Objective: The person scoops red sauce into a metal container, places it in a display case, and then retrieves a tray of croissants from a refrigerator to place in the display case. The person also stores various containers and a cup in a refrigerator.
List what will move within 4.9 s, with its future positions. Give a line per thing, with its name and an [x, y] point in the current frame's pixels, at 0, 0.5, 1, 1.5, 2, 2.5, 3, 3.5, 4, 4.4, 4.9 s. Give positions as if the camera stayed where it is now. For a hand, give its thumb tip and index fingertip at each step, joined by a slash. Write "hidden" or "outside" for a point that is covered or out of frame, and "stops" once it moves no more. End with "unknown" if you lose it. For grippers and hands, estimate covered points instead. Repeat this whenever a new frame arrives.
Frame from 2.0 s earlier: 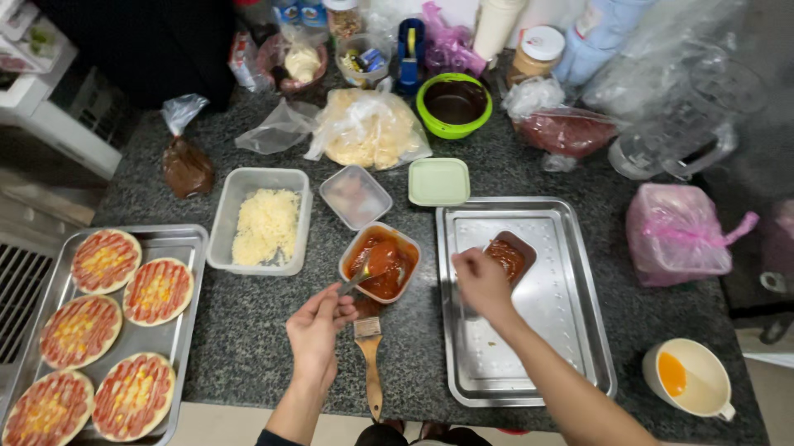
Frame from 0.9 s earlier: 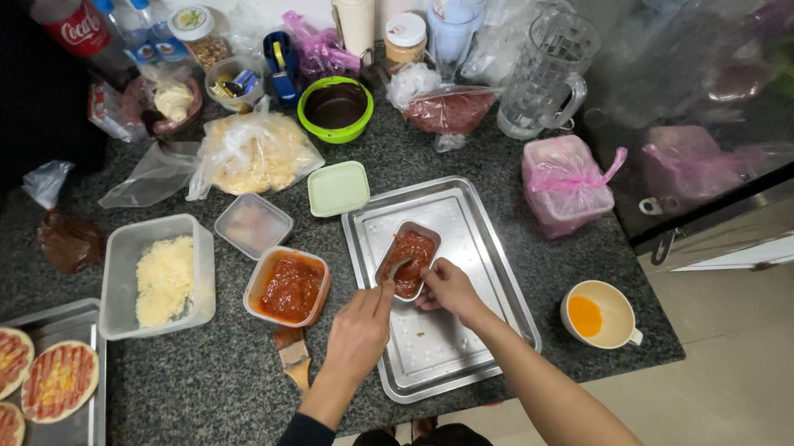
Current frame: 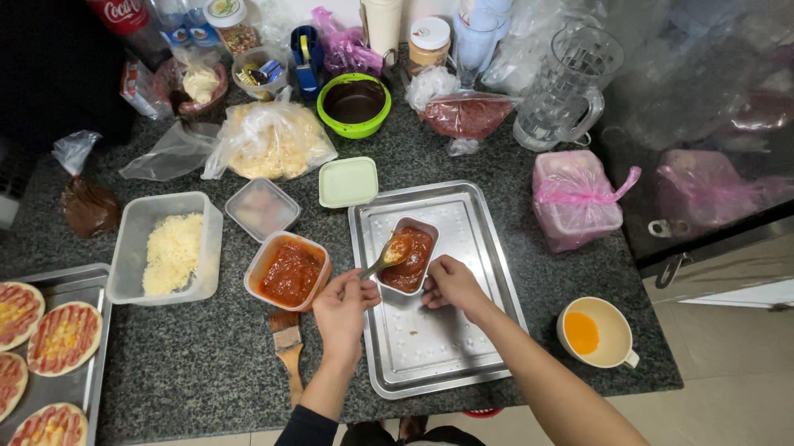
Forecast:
metal spoon: [382, 261] [397, 273] [383, 270] stops
pale green square lid: [347, 181] [347, 181] [347, 181] [347, 181] [338, 179] [344, 175] [279, 273] [287, 276] [288, 272] [274, 276] [275, 267]
metal container of sausage slices: [263, 211] [263, 211] [263, 211] [263, 211] [263, 211] [263, 211] [263, 211] [263, 211] [263, 211] [270, 216] [271, 189]
translucent plastic lid: [262, 208] [262, 208] [262, 208] [262, 208] [262, 208] [262, 208] [262, 208] [262, 208] [262, 208] [270, 211] [271, 183]
left hand: [354, 279]/[363, 272] [377, 293]/[379, 284] [292, 369]/[263, 373] [186, 303]/[178, 296] [277, 198]/[279, 196] [269, 178]/[268, 167] [192, 276]/[194, 258] [191, 284]/[199, 250] [206, 284]/[218, 261] [234, 229]/[199, 164] [218, 218]/[212, 130]
right hand: [431, 263]/[427, 275] [450, 245]/[451, 253] [359, 258]/[363, 266] [295, 259]/[299, 261] [324, 222]/[326, 233] [324, 222]/[327, 228] [245, 289]/[264, 307] [253, 293]/[276, 300] [259, 286]/[271, 237] [254, 265]/[281, 232] [271, 222]/[293, 213]

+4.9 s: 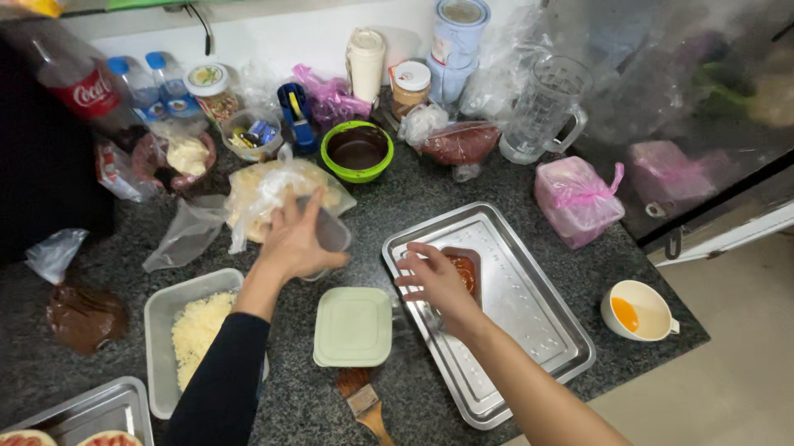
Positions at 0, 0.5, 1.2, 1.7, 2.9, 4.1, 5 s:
metal container of red sauce: [462, 275] [462, 275] [462, 275] [462, 275] [462, 275] [435, 279] outside
metal container of sausage slices: [321, 242] [468, 258] [575, 257] [549, 271] [548, 265] [517, 251] outside
translucent plastic lid: [321, 235] [467, 251] [503, 249] [537, 305] hidden hidden hidden
wooden pastry brush: [368, 413] [368, 413] [368, 413] [368, 413] [420, 295] [439, 267] outside
left hand: [345, 268]/[320, 188] [554, 316]/[521, 240] [603, 268]/[582, 259] [585, 304]/[582, 286] [498, 311]/[470, 307] [535, 306]/[467, 248] unknown
right hand: [407, 257]/[407, 247] [539, 228]/[483, 237] [694, 239]/[647, 243] [653, 257]/[611, 258] [622, 247]/[592, 249] [602, 228]/[578, 232] unknown

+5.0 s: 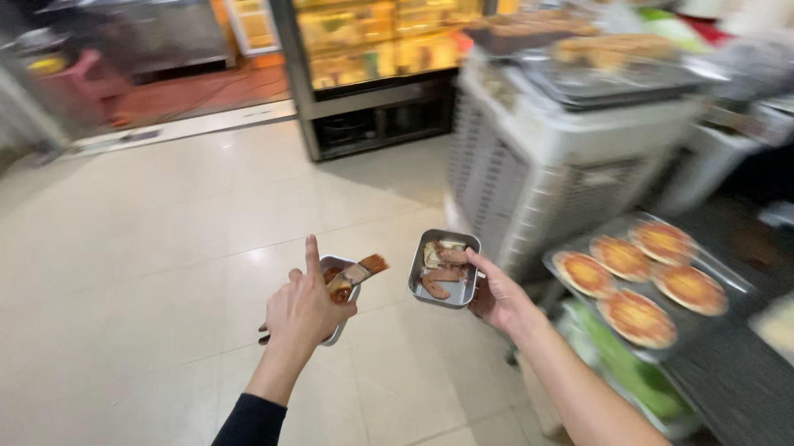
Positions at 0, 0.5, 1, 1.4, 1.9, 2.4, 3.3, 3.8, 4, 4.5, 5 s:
metal spoon: [264, 330] [136, 201] [64, 104] [79, 48] [77, 12] hidden hidden hidden hidden hidden hidden
metal container of red sauce: [335, 294] [187, 173] [108, 96] [114, 46] [109, 18] outside outside outside outside outside outside
metal container of sausage slices: [444, 268] [275, 122] [187, 47] [179, 15] outside outside outside outside outside outside outside
wooden pastry brush: [349, 278] [178, 133] [97, 56] [103, 11] outside outside outside outside outside outside outside
left hand: [349, 309]/[303, 236] [192, 153]/[138, 121] [107, 70]/[68, 49] [113, 22]/[82, 5] outside outside outside outside outside outside outside
right hand: [469, 250]/[458, 257] [284, 102]/[280, 117] [193, 32]/[195, 45] [183, 2]/[185, 12] outside outside outside outside outside outside outside

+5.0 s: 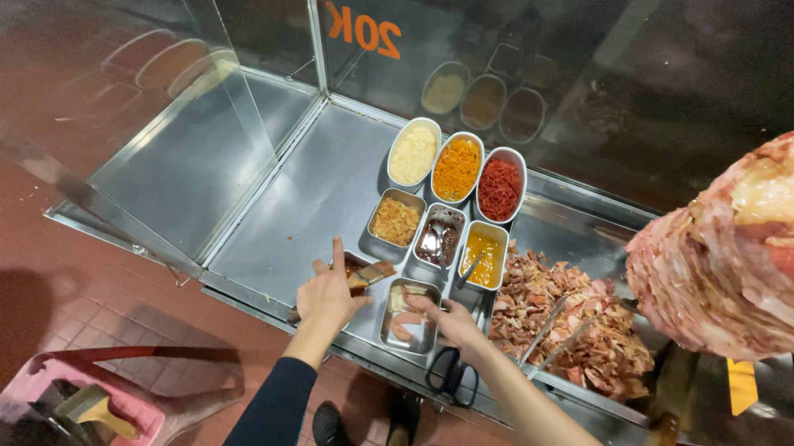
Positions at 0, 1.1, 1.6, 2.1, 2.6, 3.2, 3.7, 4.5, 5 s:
metal spoon: hidden [315, 305] [300, 306] [258, 280] [177, 327] [103, 363] outside outside outside
metal container of red sauce: [351, 275] [329, 301] [329, 296] [300, 281] [217, 304] [182, 325] [34, 408] outside outside
wooden pastry brush: [362, 279] [259, 276] stops
left hand: [372, 303]/[333, 234] [305, 311]/[302, 300] [280, 355]/[294, 321] [247, 332]/[243, 308] [180, 384]/[166, 356] [118, 433]/[88, 411] outside outside outside
right hand: [421, 299]/[427, 301] [336, 331]/[344, 337] [337, 327]/[339, 327] [317, 309]/[327, 315] [245, 328]/[250, 330] [215, 346]/[219, 343] [79, 426]/[89, 420] outside outside

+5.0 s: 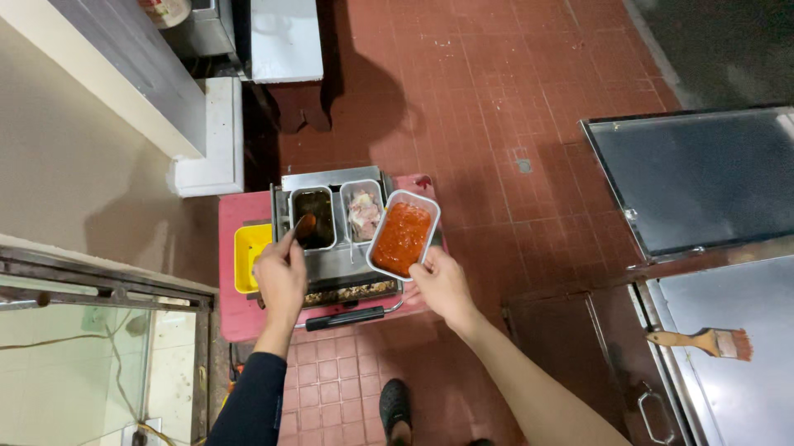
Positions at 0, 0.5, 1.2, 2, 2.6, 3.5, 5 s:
metal spoon: [298, 233] [298, 258] hidden hidden hidden hidden hidden
metal container of red sauce: [403, 235] [415, 247] [638, 404] outside outside outside outside
wooden pastry brush: [705, 342] [705, 342] [705, 342] [705, 342] [705, 342] hidden outside
left hand: [294, 243]/[292, 231] [306, 256]/[294, 254] [561, 347]/[556, 320] outside outside/[709, 439] outside outside
right hand: [413, 266]/[415, 268] [426, 277]/[426, 280] [635, 434]/[620, 427] outside outside outside outside

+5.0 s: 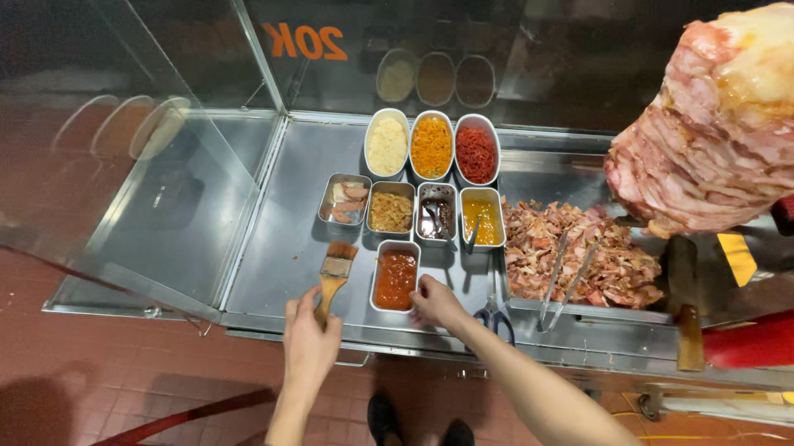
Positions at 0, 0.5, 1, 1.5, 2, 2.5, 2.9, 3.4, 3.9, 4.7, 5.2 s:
metal container of red sauce: [396, 276] [376, 266] [376, 266] [376, 266] hidden hidden hidden hidden hidden hidden hidden
wooden pastry brush: [330, 282] [369, 273] [376, 272] [388, 298] hidden hidden hidden hidden hidden hidden hidden
left hand: [332, 316]/[316, 287] [367, 302]/[362, 278] [375, 298]/[367, 277] [462, 293]/[459, 264] [683, 391]/[716, 345] outside unknown
right hand: [404, 290]/[411, 292] [405, 281]/[407, 292] [427, 293]/[428, 304] [498, 285]/[495, 289] outside outside unknown

